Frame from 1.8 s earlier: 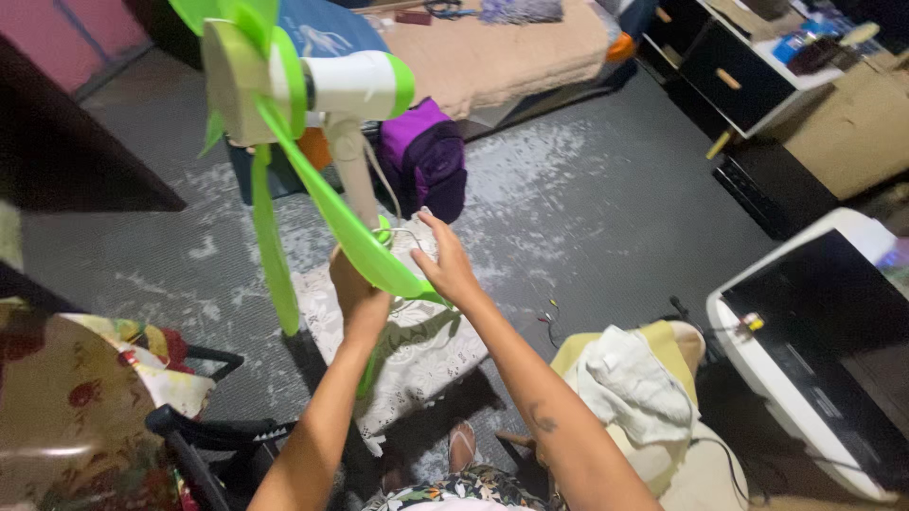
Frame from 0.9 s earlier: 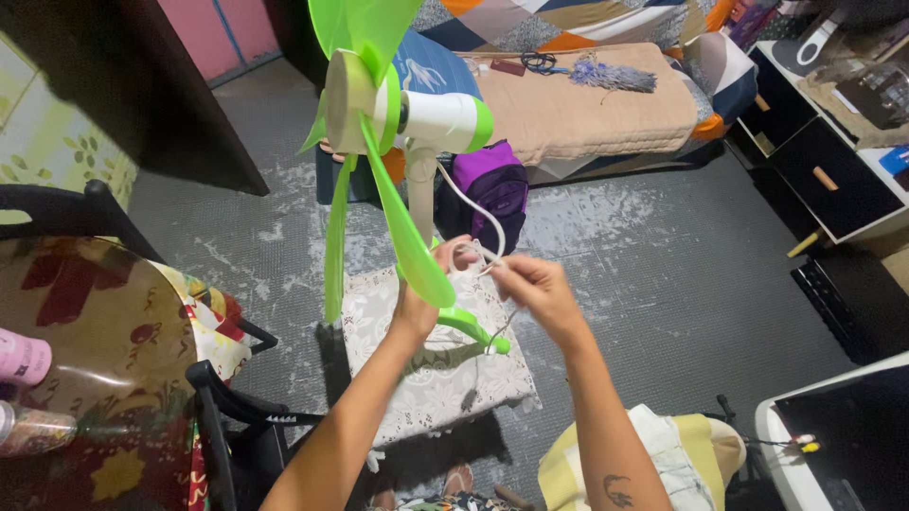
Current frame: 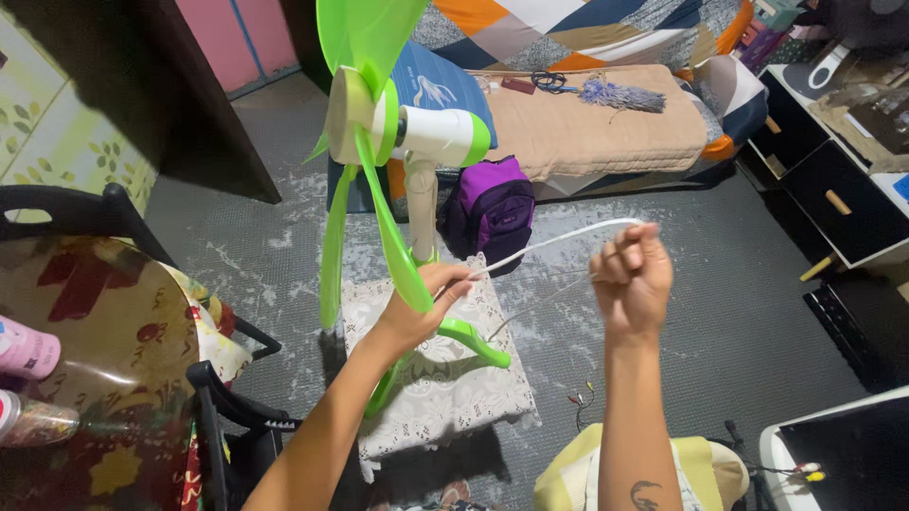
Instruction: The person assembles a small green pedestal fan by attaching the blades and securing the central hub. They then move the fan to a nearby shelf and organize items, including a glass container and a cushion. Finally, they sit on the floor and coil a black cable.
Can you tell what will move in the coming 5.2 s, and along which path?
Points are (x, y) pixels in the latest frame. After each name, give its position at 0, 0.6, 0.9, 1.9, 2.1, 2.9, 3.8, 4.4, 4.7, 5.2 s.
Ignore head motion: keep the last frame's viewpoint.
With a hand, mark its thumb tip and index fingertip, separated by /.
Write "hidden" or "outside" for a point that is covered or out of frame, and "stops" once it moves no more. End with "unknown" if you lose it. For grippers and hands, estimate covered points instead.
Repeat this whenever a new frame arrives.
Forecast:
green and white pedestal fan: (420, 206) (420, 206) (420, 206) (409, 206) (401, 206) (408, 208) (411, 209) (411, 208) (405, 213) (406, 217)
white power cord: (561, 237) (544, 240) (544, 225) (491, 42) (455, 33) (446, 211) (452, 213) (452, 126) (433, 115) (442, 202)
left hand: (470, 288)/(471, 278) (497, 257)/(500, 247) (485, 246)/(492, 229) (467, 198)/(400, 151) (451, 180)/(419, 146) (428, 158)/(421, 139) (436, 151)/(426, 125) (445, 158)/(438, 146) (441, 151)/(429, 130) (433, 158)/(432, 147)
right hand: (656, 229)/(634, 242) (605, 229)/(575, 243) (602, 218)/(589, 231) (520, 10)/(525, 41) (472, 12)/(474, 33) (433, 185)/(435, 189) (465, 241)/(455, 219) (436, 101)/(430, 93) (431, 95)/(422, 87) (436, 155)/(427, 164)

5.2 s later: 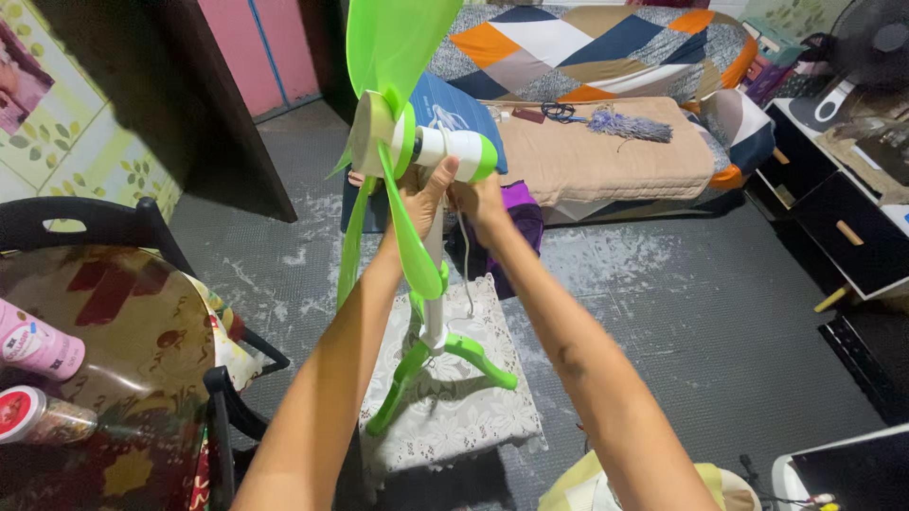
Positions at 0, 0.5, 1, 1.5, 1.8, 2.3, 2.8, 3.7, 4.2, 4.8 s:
white power cord: (459, 210) (466, 221) (485, 253) (454, 285) (448, 293) (490, 116) (465, 132) (458, 220) (452, 265) (460, 269)
left hand: (452, 165)/(452, 157) (452, 162)/(445, 154) (445, 164)/(434, 144) (453, 166)/(444, 150) (466, 174)/(459, 156) (464, 178)/(463, 159) (462, 186)/(464, 164) (453, 181)/(442, 158) (445, 178)/(434, 169) (455, 184)/(444, 156)
right hand: (455, 166)/(446, 175) (462, 232)/(457, 193) (500, 290)/(493, 284) (498, 342)/(472, 323) (499, 329)/(470, 307) (517, 111)/(508, 102) (477, 110)/(468, 112) (451, 202)/(446, 217) (449, 296)/(455, 273) (493, 307)/(503, 283)

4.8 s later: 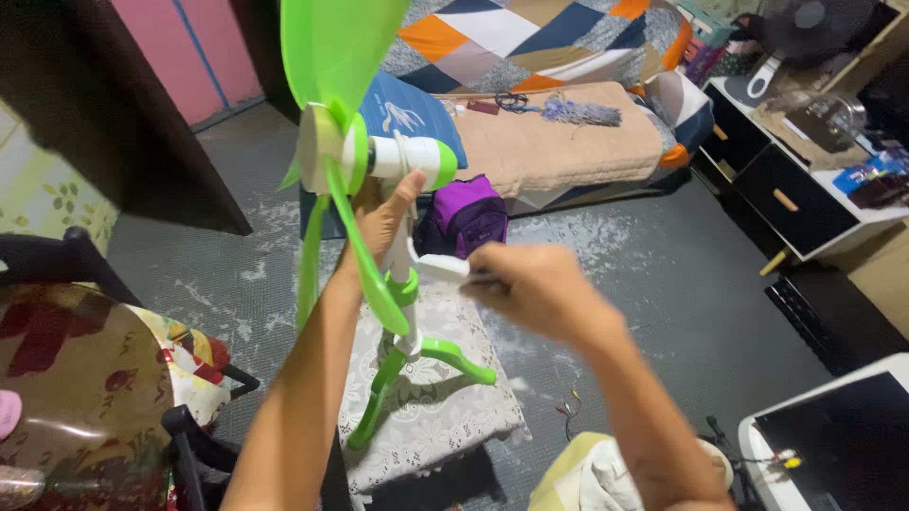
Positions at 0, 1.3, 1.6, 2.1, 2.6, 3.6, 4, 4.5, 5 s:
green and white pedestal fan: (391, 223) (388, 221) (391, 225) (386, 223) (395, 222) (412, 223) (407, 221) (404, 223) (399, 225)
white power cord: (433, 261) (397, 139) (399, 166) (392, 180) (393, 178) (421, 208) (423, 215) (448, 254) (447, 238)
left hand: (419, 177)/(404, 151) (402, 186)/(403, 191) (410, 188)/(406, 177) (416, 186)/(404, 182) (419, 185)/(384, 138) (451, 192)/(405, 143) (439, 200)/(405, 162) (432, 202)/(403, 174) (427, 204)/(398, 176)
right hand: (469, 295)/(476, 271) (410, 122)/(398, 124) (415, 166)/(398, 159) (398, 204)/(395, 192) (402, 211)/(403, 209) (428, 254)/(418, 210) (437, 264)/(429, 224) (455, 285)/(453, 266) (479, 260)/(488, 255)

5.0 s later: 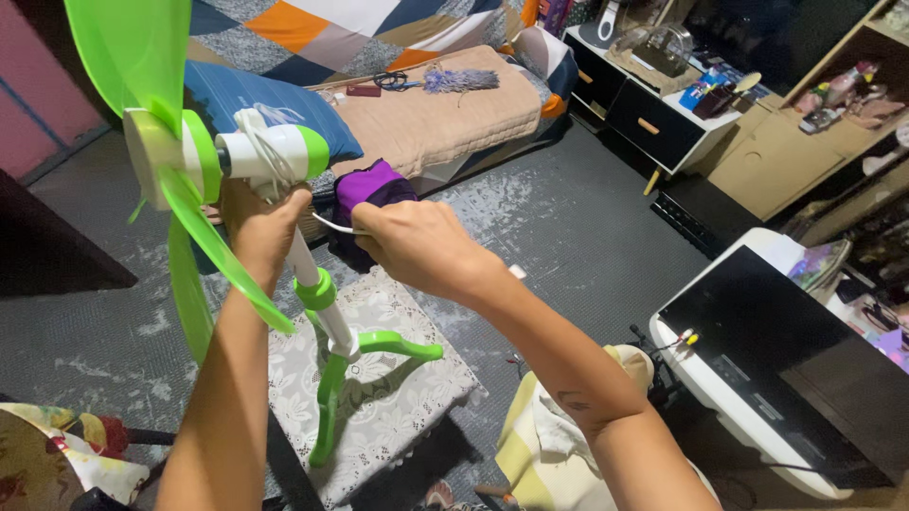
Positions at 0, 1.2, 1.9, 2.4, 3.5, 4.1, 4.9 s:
green and white pedestal fan: (281, 220) (267, 213) (261, 218) (265, 218) (267, 217) (279, 219) (292, 216)
white power cord: (324, 221) (257, 116) (259, 143) (275, 146) (282, 175) (305, 195) (289, 127)
left hand: (307, 191)/(266, 168) (297, 193)/(266, 146) (311, 184)/(267, 146) (314, 186)/(280, 161) (297, 201)/(281, 183) (307, 205)/(289, 183) (324, 209)/(318, 213)
right hand: (365, 238)/(372, 230) (258, 84)/(253, 75) (221, 105)/(201, 103) (257, 106)/(237, 106) (324, 277)/(320, 223) (338, 264)/(311, 247) (244, 60)/(249, 90)

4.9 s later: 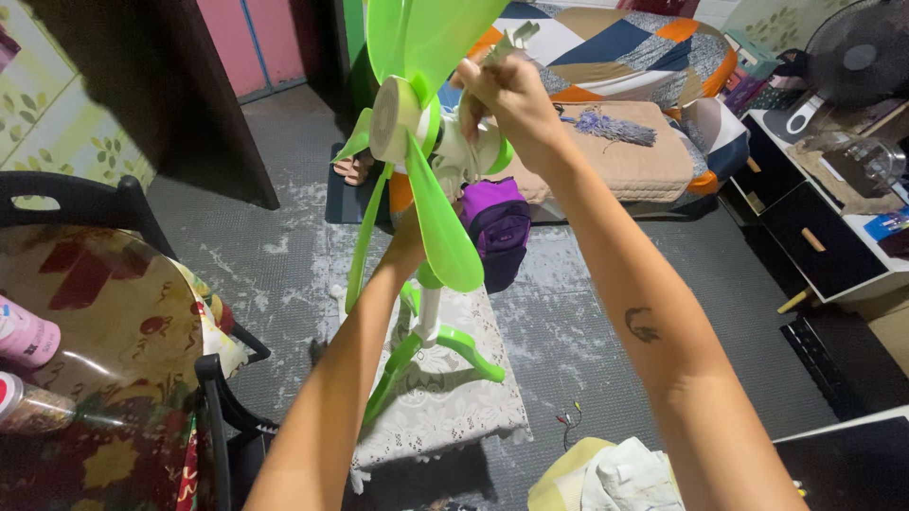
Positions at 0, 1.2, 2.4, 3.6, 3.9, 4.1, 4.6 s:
green and white pedestal fan: (432, 206) (426, 203) (418, 204) (427, 193) (477, 193) (529, 193) (676, 207)
white power cord: (469, 131) (456, 136) (434, 132) (460, 131) (524, 131) (595, 131) (769, 148)
left hand: (460, 208)/(453, 209) (463, 217)/(437, 188) (443, 196)/(427, 176) (443, 206)/(439, 191) (485, 202)/(478, 172) (531, 201)/(526, 164) (684, 226)/(688, 178)
right hand: (464, 69)/(455, 93) (466, 71)/(436, 101) (463, 222)/(454, 203) (449, 226)/(451, 217) (506, 226)/(510, 217) (551, 220)/(558, 209) (687, 235)/(697, 224)

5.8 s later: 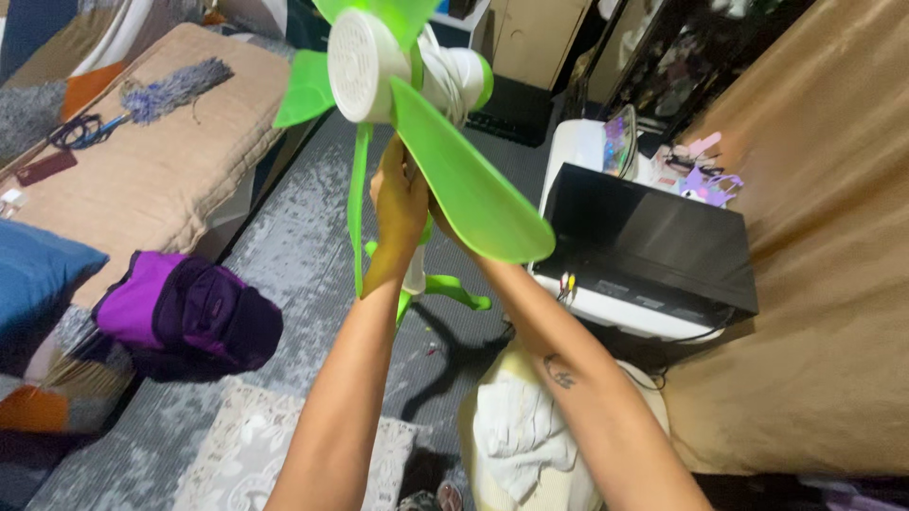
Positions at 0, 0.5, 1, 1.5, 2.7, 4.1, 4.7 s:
green and white pedestal fan: (415, 149) (425, 191) (420, 227) (407, 241) (413, 202) (320, 167) (328, 118)
white power cord: (445, 78) (440, 152) (440, 202) hidden hidden hidden hidden
left hand: (423, 160)/(404, 129) (444, 202)/(428, 198) (438, 234)/(430, 229) (432, 236)/(424, 231) (431, 207)/(423, 194) (337, 185)/(337, 178) (344, 122)/(344, 119)
right hand: (442, 178)/(449, 157) (458, 231)/(465, 206) (466, 232)/(472, 208) (466, 228)/(467, 194) (463, 197)/(469, 176) (334, 169)/(337, 166) (346, 133)/(350, 115)

